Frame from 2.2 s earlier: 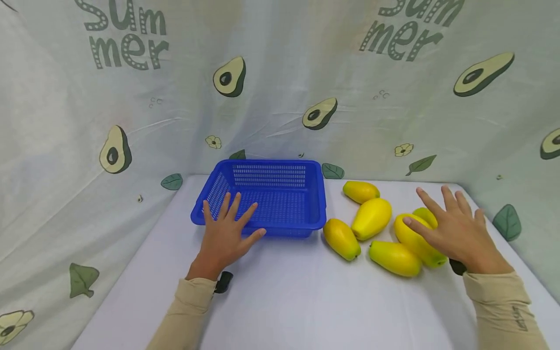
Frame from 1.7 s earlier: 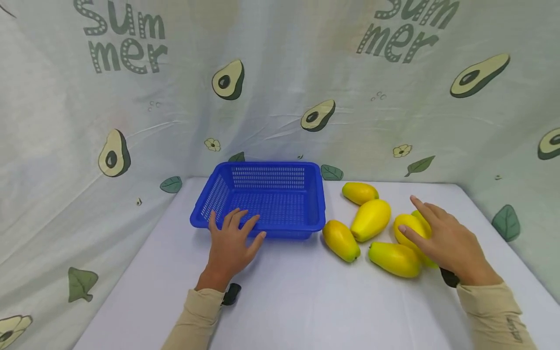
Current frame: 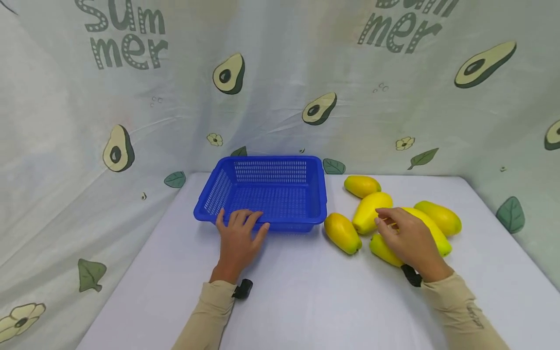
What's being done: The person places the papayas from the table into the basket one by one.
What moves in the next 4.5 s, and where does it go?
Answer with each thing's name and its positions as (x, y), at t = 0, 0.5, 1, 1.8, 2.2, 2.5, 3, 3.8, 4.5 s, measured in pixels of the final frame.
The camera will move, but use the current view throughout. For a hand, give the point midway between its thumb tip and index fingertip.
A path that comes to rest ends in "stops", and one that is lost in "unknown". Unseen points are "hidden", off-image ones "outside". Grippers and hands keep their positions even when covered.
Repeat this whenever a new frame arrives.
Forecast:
small yellow papaya: (342, 233) (342, 233) (342, 233) (338, 233) (338, 234) (339, 234) (339, 234) (346, 227) (344, 207)
right hand: (380, 219) (352, 224) (340, 233) (337, 240) (339, 242) (339, 243) (338, 243) (348, 232) (350, 204)

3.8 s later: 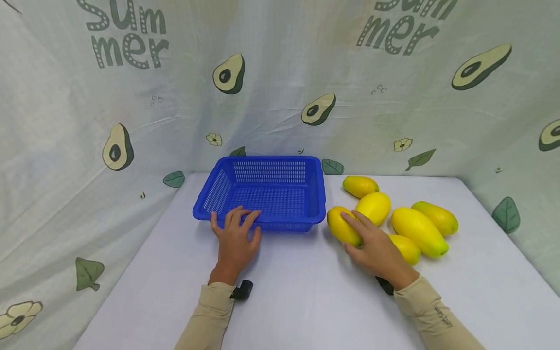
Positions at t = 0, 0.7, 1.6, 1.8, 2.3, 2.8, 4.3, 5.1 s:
small yellow papaya: (345, 227) (342, 207) (327, 182) (325, 180) (317, 176) (306, 173) (276, 176) (229, 205)
right hand: (346, 231) (349, 203) (334, 174) (333, 171) (323, 167) (312, 165) (275, 169) (275, 169)

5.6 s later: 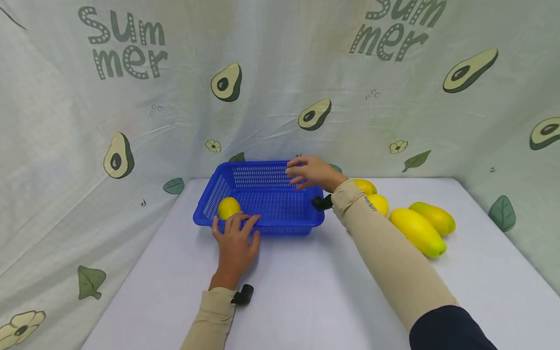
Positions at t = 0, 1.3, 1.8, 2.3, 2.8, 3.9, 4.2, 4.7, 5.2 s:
right hand: (289, 169) (349, 178) (363, 190) (378, 205) (391, 210) (394, 235) (389, 241) (386, 245) (385, 247)

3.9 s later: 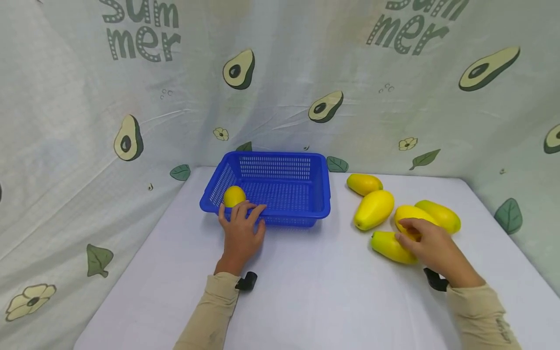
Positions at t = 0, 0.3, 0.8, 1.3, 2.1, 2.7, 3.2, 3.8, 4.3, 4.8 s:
right hand: (402, 231) (396, 237) (393, 241) (392, 243) (391, 245) (391, 246) (391, 242) (395, 239) (397, 235) (397, 229)

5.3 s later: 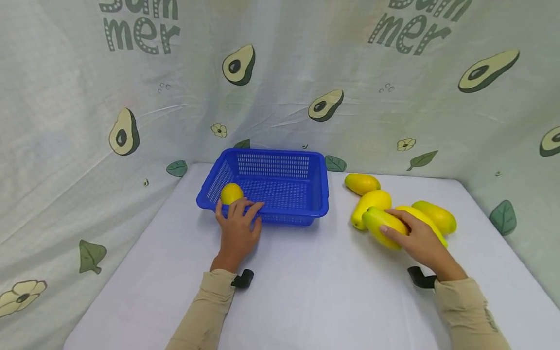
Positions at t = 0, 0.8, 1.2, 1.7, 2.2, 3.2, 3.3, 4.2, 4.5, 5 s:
yellow papaya with green tip: (386, 227) (378, 218) (373, 209) (363, 200) (355, 190) (330, 176) (331, 170) (312, 169) (305, 168) (298, 166)
right hand: (389, 220) (383, 210) (377, 202) (367, 191) (357, 183) (330, 167) (331, 163) (314, 163) (307, 163) (300, 160)

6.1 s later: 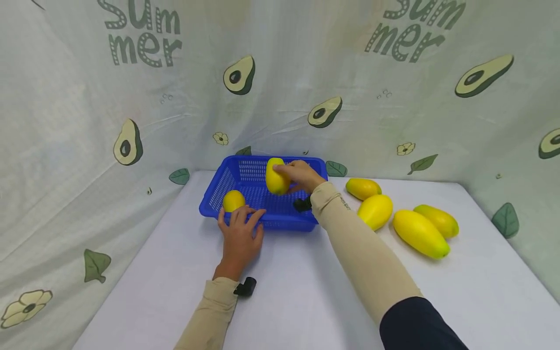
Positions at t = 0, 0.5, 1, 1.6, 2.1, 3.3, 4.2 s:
yellow papaya with green tip: (278, 176) (257, 183) stops
right hand: (278, 170) (278, 168) (304, 172) (336, 181) (348, 186) (382, 194) (375, 201)

